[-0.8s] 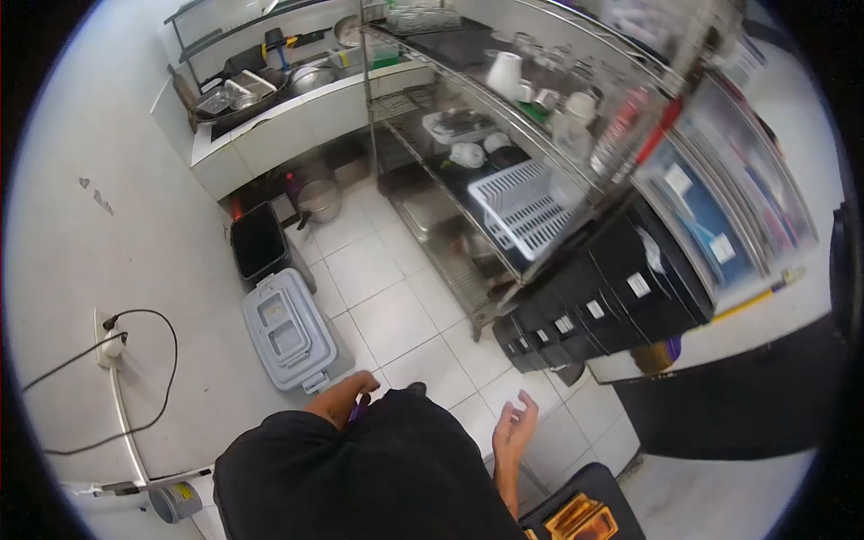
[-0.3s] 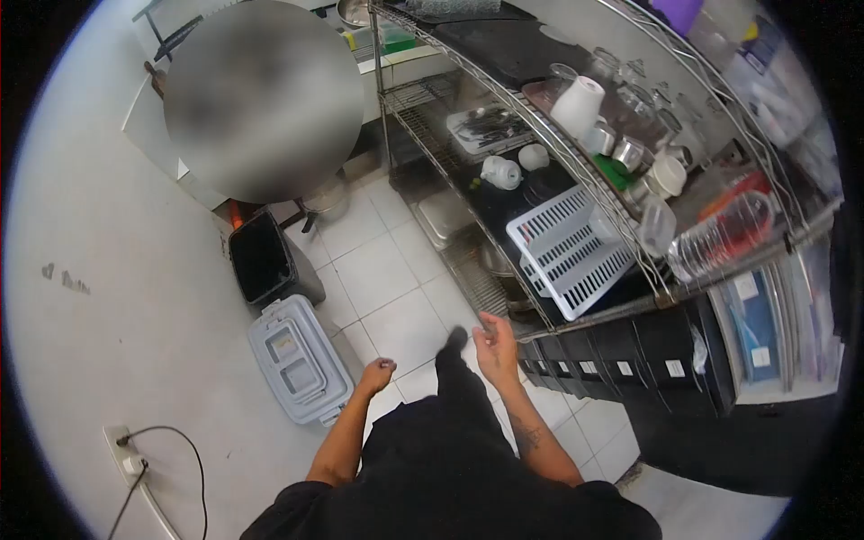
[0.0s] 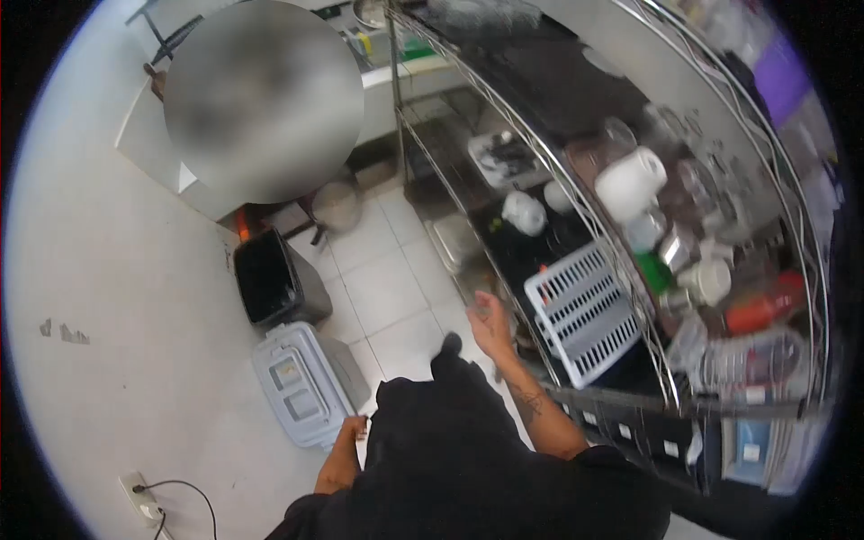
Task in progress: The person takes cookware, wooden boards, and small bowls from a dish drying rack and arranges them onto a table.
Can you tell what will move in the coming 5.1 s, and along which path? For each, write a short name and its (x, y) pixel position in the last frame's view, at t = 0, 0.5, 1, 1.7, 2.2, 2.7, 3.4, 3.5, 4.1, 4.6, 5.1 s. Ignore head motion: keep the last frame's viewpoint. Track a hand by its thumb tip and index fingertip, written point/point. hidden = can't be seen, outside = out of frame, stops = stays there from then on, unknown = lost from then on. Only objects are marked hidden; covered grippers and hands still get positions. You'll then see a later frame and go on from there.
small white cup: (524, 212) (524, 212) (525, 214) (518, 190) (532, 198) (528, 195) (532, 203) stops
left hand: (370, 416)/(370, 422) (355, 335)/(352, 342) (308, 204)/(310, 209) (305, 269)/(307, 275) (323, 265)/(324, 272) (326, 234)/(325, 240) (346, 205)/(344, 211) (338, 219)/(336, 223) (344, 251)/(342, 254) (330, 252)/(326, 261) (322, 206)/(318, 215)
right hand: (469, 310)/(479, 292) (502, 213)/(535, 239) (528, 202)/(554, 228) (499, 193)/(533, 182) (517, 199)/(548, 193) (508, 190)/(535, 193) (412, 208)/(420, 210) (394, 249)/(401, 249) (420, 326)/(419, 333) (407, 284)/(407, 289) (381, 248)/(384, 251)

